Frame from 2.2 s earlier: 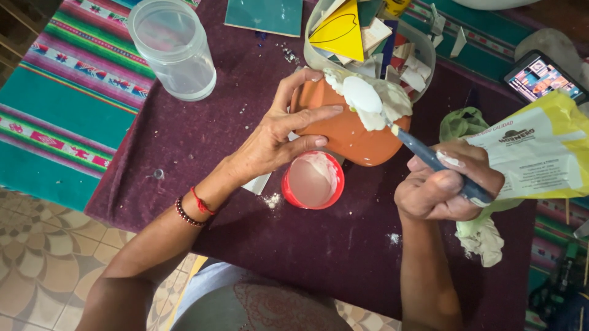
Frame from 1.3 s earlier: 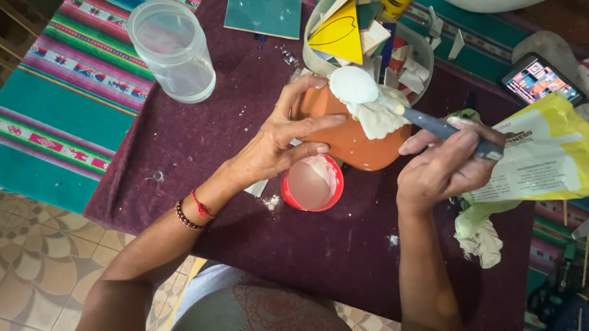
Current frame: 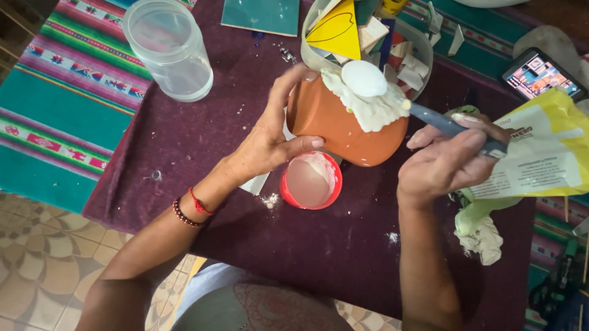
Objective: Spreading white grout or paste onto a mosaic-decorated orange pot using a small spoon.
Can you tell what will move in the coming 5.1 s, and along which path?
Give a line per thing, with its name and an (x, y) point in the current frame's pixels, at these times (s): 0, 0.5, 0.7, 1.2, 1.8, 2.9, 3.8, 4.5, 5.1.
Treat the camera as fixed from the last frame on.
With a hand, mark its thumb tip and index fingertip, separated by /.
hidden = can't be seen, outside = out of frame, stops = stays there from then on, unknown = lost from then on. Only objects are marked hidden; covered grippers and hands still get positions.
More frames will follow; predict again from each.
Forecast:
orange terracotta pot: (348, 118) (346, 118) (347, 117) (347, 117) (346, 116) (348, 112) (346, 110) (341, 104) (338, 104)
spoon with blue-gray handle: (414, 109) (406, 115) (410, 116) (400, 113) (394, 114) (420, 117) (415, 130) (427, 101) (425, 101)
left hand: (321, 140)/(306, 70) (321, 139)/(300, 95) (321, 138)/(300, 97) (321, 139)/(301, 99) (320, 138)/(300, 100) (320, 132)/(297, 96) (318, 128)/(292, 92) (305, 113)/(281, 82) (302, 106)/(277, 81)
right hand: (477, 134)/(461, 126) (469, 139)/(454, 128) (476, 140)/(459, 131) (460, 136)/(448, 127) (450, 141)/(441, 128) (489, 143)/(469, 134) (478, 155)/(468, 146) (491, 120)/(466, 112) (488, 125)/(474, 116)

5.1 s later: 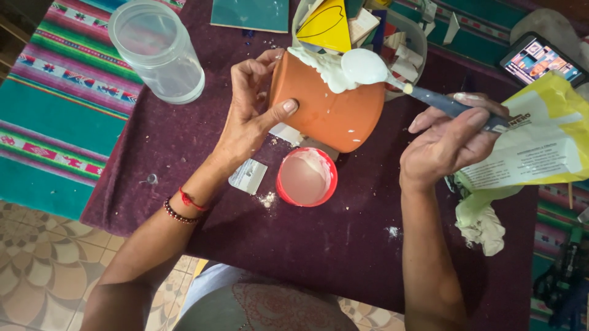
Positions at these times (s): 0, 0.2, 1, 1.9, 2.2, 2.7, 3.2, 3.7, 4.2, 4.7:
spoon with blue-gray handle: (416, 92) (422, 96) (421, 94) (414, 71) (413, 71) (419, 75) (419, 82) (413, 84) (427, 81) (434, 79)
right hand: (481, 114)/(467, 105) (490, 116)/(466, 112) (489, 109)/(463, 103) (471, 81)/(449, 74) (470, 82)/(444, 74) (478, 86)/(455, 86) (484, 89)/(458, 86) (476, 88)/(450, 86) (493, 88)/(462, 84) (502, 89)/(466, 93)

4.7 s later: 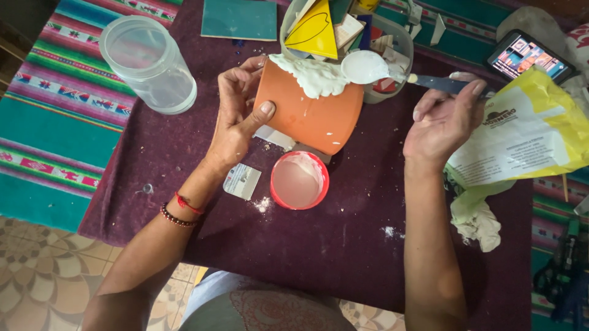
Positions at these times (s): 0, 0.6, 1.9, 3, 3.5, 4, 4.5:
spoon with blue-gray handle: (417, 79) (407, 74) (422, 79) (427, 84) (430, 83) (425, 80) (420, 78)
right hand: (482, 86)/(449, 91) (464, 82)/(445, 93) (487, 86)/(462, 89) (496, 92)/(465, 91) (498, 96)/(474, 101) (489, 85)/(468, 86) (477, 84)/(465, 82)

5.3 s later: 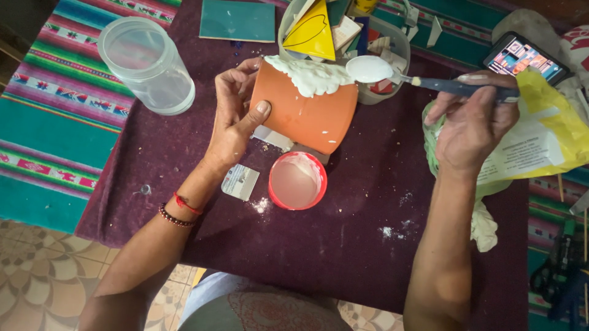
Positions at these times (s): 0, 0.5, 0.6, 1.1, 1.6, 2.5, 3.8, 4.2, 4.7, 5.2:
orange terracotta pot: (305, 103) (305, 104) (306, 104) (304, 104) (302, 105) (302, 104) (315, 109) stops
spoon with blue-gray handle: (424, 82) (423, 83) (424, 81) (406, 83) (392, 88) (398, 85) (374, 82) (371, 86) (370, 88) (367, 90)
left hand: (265, 105)/(248, 84) (267, 106)/(250, 84) (266, 105)/(249, 84) (266, 106)/(247, 86) (264, 107)/(245, 89) (264, 107)/(246, 87) (295, 141)/(278, 90) (288, 136)/(275, 100) (296, 139)/(266, 91) (281, 113)/(267, 84)
right hand: (484, 87)/(469, 86) (483, 87)/(467, 86) (483, 86)/(468, 84) (462, 89)/(450, 82) (448, 90)/(434, 86) (457, 83)/(436, 83) (427, 116)/(400, 107) (424, 112)/(405, 103) (423, 112)/(400, 103) (418, 115)/(397, 106)

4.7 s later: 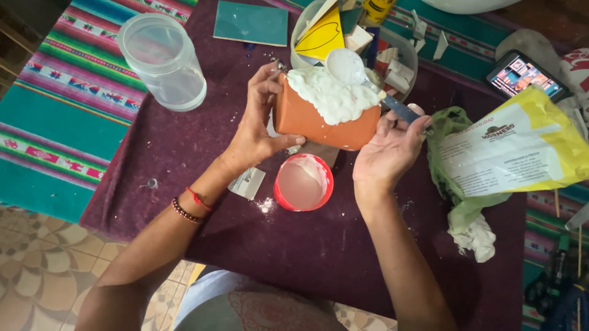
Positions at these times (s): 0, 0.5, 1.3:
left hand: (307, 141)/(282, 92) (295, 114)/(282, 85) (306, 140)/(281, 71)

